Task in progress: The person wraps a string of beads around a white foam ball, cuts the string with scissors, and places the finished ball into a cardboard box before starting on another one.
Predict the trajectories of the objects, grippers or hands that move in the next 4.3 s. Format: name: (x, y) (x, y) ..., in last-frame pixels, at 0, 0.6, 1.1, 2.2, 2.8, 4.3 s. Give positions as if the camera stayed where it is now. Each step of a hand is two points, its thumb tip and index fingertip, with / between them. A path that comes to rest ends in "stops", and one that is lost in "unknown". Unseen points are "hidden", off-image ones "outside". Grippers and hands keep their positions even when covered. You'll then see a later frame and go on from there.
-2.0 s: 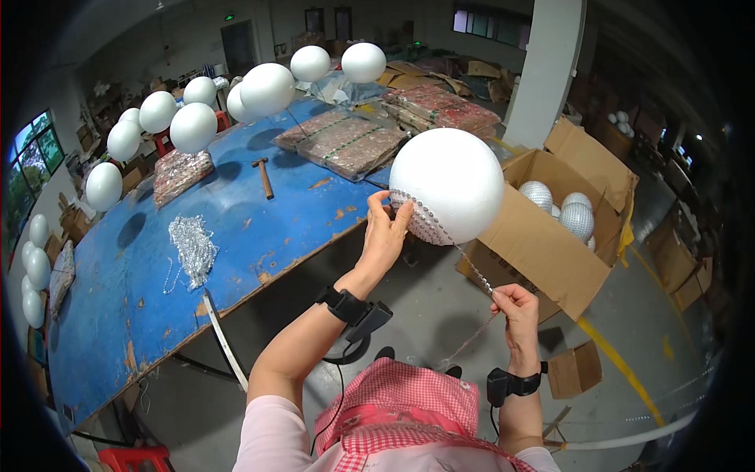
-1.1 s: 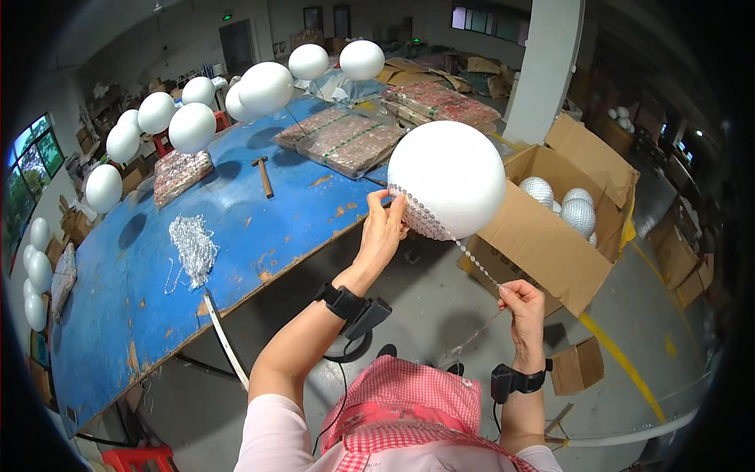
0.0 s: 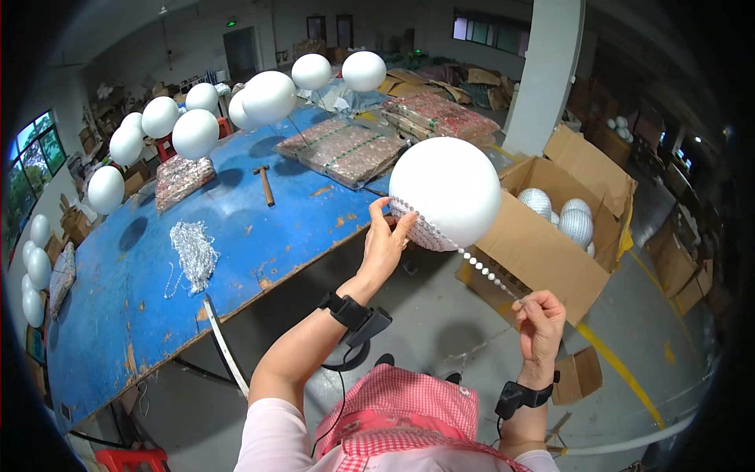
left hand: (413, 215)/(387, 202) (410, 212)/(394, 202) (425, 222)/(391, 203) (423, 223)/(382, 198) (426, 223)/(385, 197) (428, 215)/(392, 208)
right hand: (527, 301)/(526, 302) (521, 292)/(519, 291) (503, 285)/(502, 284) (532, 293)/(530, 291) (530, 286)/(528, 284) (506, 290)/(505, 291)

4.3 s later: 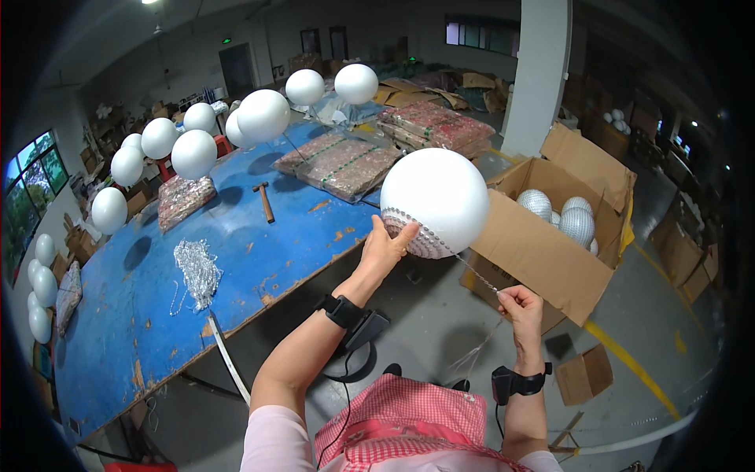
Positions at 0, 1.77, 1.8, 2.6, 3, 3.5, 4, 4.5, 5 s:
right hand: (501, 294)/(499, 296) (516, 284)/(514, 283) (513, 285)/(511, 284) (511, 291)/(511, 302) (513, 275)/(513, 286) (486, 285)/(484, 289) (488, 289)/(486, 298) (490, 290)/(489, 299) (499, 274)/(496, 273)

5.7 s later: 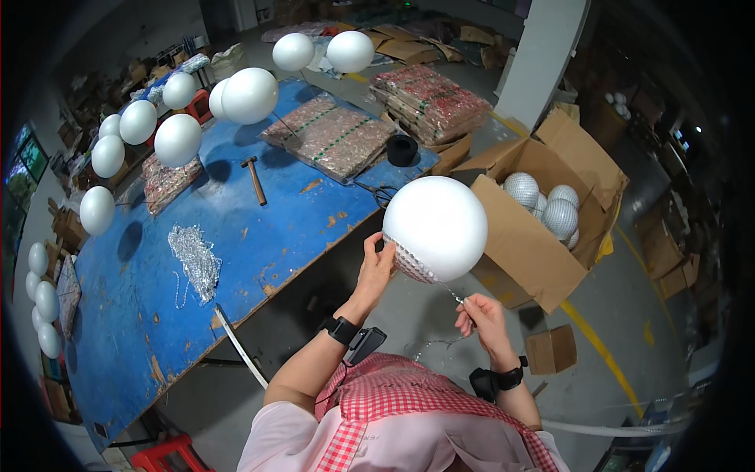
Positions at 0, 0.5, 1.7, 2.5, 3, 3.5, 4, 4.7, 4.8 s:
large white foam ball partly wrapped in beads: (435, 229) (433, 229) (446, 231) (455, 235) stops
silver bead string: (454, 295) (458, 311) (486, 296) (479, 340) (474, 336) (488, 329) (489, 332) (483, 323) (478, 333)
left hand: (391, 244)/(384, 235) (401, 255)/(383, 237) (410, 259)/(380, 233) (474, 347)/(469, 346) (463, 322)/(460, 331) (458, 326)/(455, 327) (474, 348)/(482, 324) (471, 308)/(471, 321) (470, 306)/(471, 318)
right hand: (466, 302)/(459, 314) (473, 341)/(475, 342) (514, 320)/(504, 328) (486, 342)/(479, 340) (501, 337)/(492, 344) (526, 325)/(513, 333) (512, 340)/(498, 353) (504, 337)/(497, 340) (499, 340)/(493, 336)

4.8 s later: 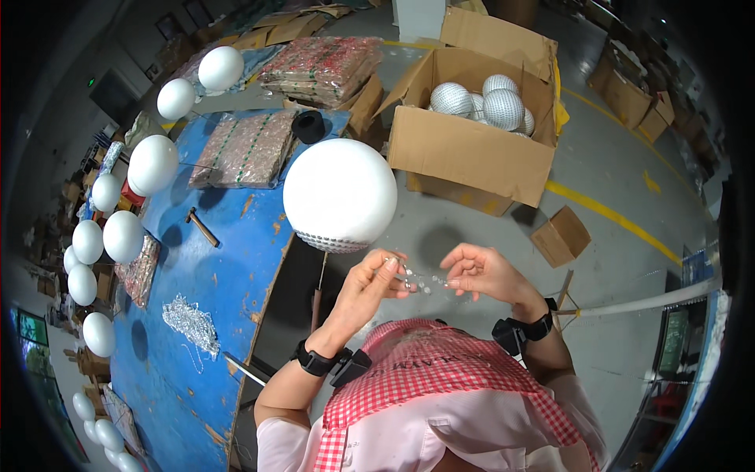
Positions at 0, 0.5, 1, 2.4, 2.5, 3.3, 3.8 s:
large white foam ball partly wrapped in beads: (340, 196) (340, 196) (340, 196) (317, 205) (319, 204) (326, 197) (326, 199)
silver bead string: (420, 282) (422, 286) (417, 291) (409, 257) (410, 257) (359, 253) (360, 256)
left hand: (390, 260)/(403, 271) (409, 274)/(411, 292) (393, 261)/(401, 278) (335, 271)/(293, 235) (332, 268)/(288, 233) (330, 246)/(275, 223) (339, 247)/(283, 217)
right hand: (451, 278)/(445, 276) (432, 282)/(433, 280) (439, 295)/(439, 290) (434, 294)/(433, 292) (431, 295)/(430, 293) (375, 273)/(372, 274) (361, 263)/(359, 248)

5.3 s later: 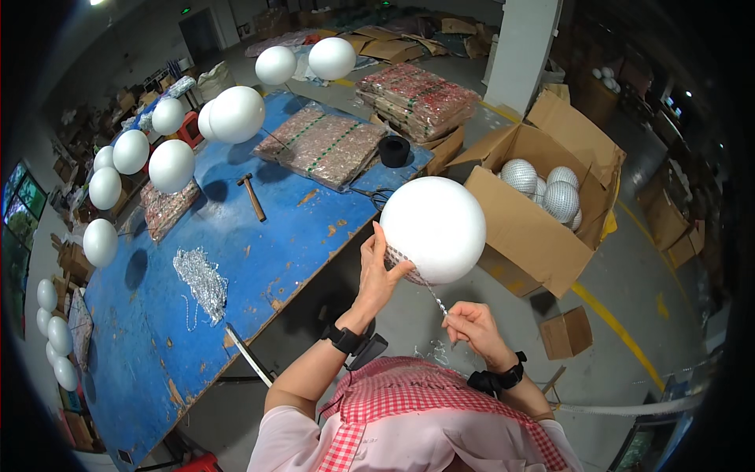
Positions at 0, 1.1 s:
left hand: (413, 266)/(373, 224) (398, 258)/(378, 230)
right hand: (450, 317)/(446, 325) (463, 310)/(466, 307)

